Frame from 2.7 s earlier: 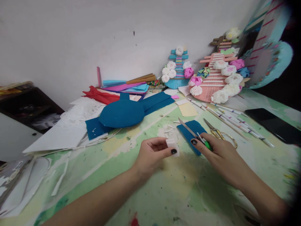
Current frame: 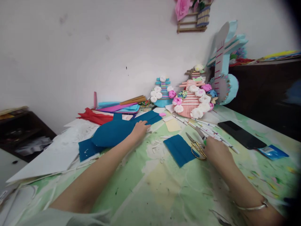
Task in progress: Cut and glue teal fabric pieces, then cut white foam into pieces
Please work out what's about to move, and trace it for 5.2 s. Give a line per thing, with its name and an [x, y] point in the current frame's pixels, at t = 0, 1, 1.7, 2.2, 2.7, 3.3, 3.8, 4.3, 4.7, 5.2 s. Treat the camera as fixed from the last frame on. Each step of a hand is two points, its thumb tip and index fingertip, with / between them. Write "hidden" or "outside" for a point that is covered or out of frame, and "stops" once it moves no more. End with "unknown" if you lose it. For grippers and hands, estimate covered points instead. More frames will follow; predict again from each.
green utility knife: [205, 140] [203, 143] [202, 143] [202, 143] [200, 144] [211, 155] stops
white foam rectangle: hidden [147, 131] [147, 131] [147, 131] [147, 131] [147, 131] [147, 131] [147, 131] [144, 132] [142, 151]
small white foam strip: [168, 119] [168, 119] [168, 119] [168, 119] [168, 119] [168, 119] [168, 119] [163, 116] [146, 130] hidden
bunch of white foam scraps: [155, 146] [157, 149] [161, 158] [147, 156] [92, 164] [80, 165] [89, 164] [89, 164] [88, 166] [86, 169]
left hand: [149, 132]/[151, 129] [157, 149]/[161, 150] [160, 159]/[164, 160] [148, 159]/[152, 153] [96, 164]/[98, 161] [82, 163]/[86, 162] [88, 164]/[90, 163] [88, 163]/[87, 165] [86, 161]/[88, 166] [78, 162]/[74, 175]
right hand: [210, 147]/[207, 146] [206, 148]/[204, 146] [205, 149]/[204, 147] [205, 150]/[203, 148] [198, 144]/[196, 144] [154, 179]/[146, 169] [165, 122]/[165, 118] [160, 120]/[161, 116] [144, 133]/[144, 128] [147, 152]/[142, 150]

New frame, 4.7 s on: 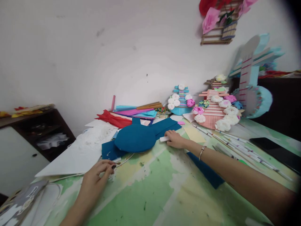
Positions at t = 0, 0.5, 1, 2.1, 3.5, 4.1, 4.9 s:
white foam rectangle: [165, 139] [166, 161] [169, 188] [175, 178] [176, 183] stops
white foam rectangle: hidden hidden [167, 176] [175, 174] [175, 179] stops
small white foam strip: [164, 138] hidden hidden hidden [181, 176] stops
left hand: [113, 165]/[113, 171] [108, 166]/[103, 180] [158, 179]/[160, 170] [167, 182]/[167, 174] [169, 188]/[168, 184] [170, 191]/[168, 185] [168, 187]/[168, 185]
right hand: [165, 141]/[164, 135] [173, 163]/[167, 160] [180, 188]/[172, 179] [185, 179]/[182, 172] [183, 185]/[180, 182] [182, 185]/[182, 185] [181, 185]/[182, 185]

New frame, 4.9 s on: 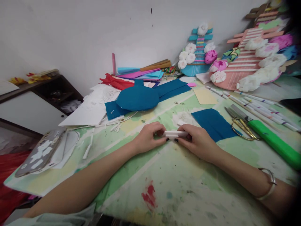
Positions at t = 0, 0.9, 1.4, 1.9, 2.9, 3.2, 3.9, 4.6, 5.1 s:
green utility knife: [267, 136] [267, 136] [267, 137] [237, 136] [180, 133] [180, 134] [178, 134] stops
white foam rectangle: [173, 136] [173, 135] [153, 127] [152, 127] [156, 128] stops
white foam rectangle: [173, 133] [170, 130] [152, 125] [151, 124] hidden hidden hidden hidden hidden
small white foam strip: [181, 132] [183, 124] stops
left hand: [166, 138]/[166, 137] [172, 136]/[170, 132] [155, 129]/[154, 130] [154, 129]/[156, 126] [158, 130]/[160, 122] stops
right hand: [179, 138]/[180, 138] [172, 141]/[173, 144] [251, 131]/[260, 128] unknown

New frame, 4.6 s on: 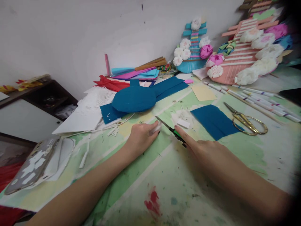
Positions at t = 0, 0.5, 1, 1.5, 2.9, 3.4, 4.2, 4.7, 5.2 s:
green utility knife: [178, 135] [177, 135] [177, 137] [185, 138] [190, 140] [186, 146] stops
white foam rectangle: [156, 129] [157, 129] [157, 129] [154, 127] [159, 127] [160, 130] [162, 136] [161, 137] [159, 137]
right hand: [203, 153]/[177, 127] [200, 153]/[176, 128] [197, 152]/[176, 130] [203, 152]/[182, 132] [194, 147]/[188, 137] [183, 156]/[193, 153] [184, 156]/[192, 153] [184, 158]/[192, 154] [185, 155]/[193, 153]

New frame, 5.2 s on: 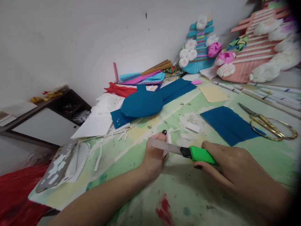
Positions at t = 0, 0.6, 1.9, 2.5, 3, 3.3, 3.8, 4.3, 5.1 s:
green utility knife: [198, 154] [197, 158] [201, 147] [211, 138] [219, 131] [215, 135] [212, 136] [214, 136] [208, 141]
white foam rectangle: [167, 143] [171, 145] [167, 149] [188, 153] [185, 147] [187, 146] [188, 146] [186, 146] [190, 153]
white foam rectangle: hidden hidden hidden [183, 142] [178, 138] [182, 138] [185, 139] [181, 135] [189, 149]
left hand: [169, 131]/[161, 148] [171, 132]/[167, 148] [171, 132]/[165, 146] [186, 144]/[182, 149] [183, 139]/[177, 145] [184, 142]/[183, 141] [185, 142]/[187, 135] [182, 141]/[182, 138] [195, 162]/[189, 153]
right hand: [197, 163]/[205, 161] [196, 167]/[203, 164] [200, 152]/[205, 155] [194, 149]/[197, 155] [200, 145]/[200, 143] [196, 149]/[200, 150] [197, 149]/[199, 151] [197, 147]/[200, 147] [197, 152]/[197, 153]

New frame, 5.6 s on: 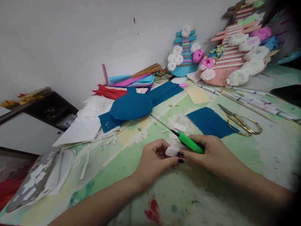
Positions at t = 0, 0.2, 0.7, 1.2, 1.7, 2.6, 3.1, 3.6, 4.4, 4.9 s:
green utility knife: [187, 141] [191, 136] [188, 137] [189, 135] [188, 135] [195, 131] [195, 131] [216, 123] [206, 133] [195, 141]
white foam rectangle: [173, 152] [176, 150] [175, 145] [175, 145] [175, 145] [175, 143] [175, 141] [170, 138] [163, 134] [152, 127]
white foam rectangle: [178, 146] [179, 145] [175, 142] [175, 141] [175, 142] [174, 139] [174, 138] [169, 136] [162, 131] [151, 125]
left hand: [183, 159]/[173, 156] [182, 155]/[179, 153] [170, 149]/[170, 146] [170, 152]/[170, 144] [168, 150]/[169, 148] [166, 148]/[166, 148] [168, 147]/[173, 138] [166, 144]/[165, 145] [161, 139]/[159, 140] [151, 132]/[150, 132]
right hand: [180, 152]/[184, 153] [181, 149]/[189, 151] [188, 143]/[186, 140] [189, 142]/[190, 142] [190, 142]/[190, 142] [191, 141]/[192, 145] [188, 139]/[191, 144] [208, 125]/[209, 128] [200, 138]/[199, 139] [186, 142]/[182, 137]

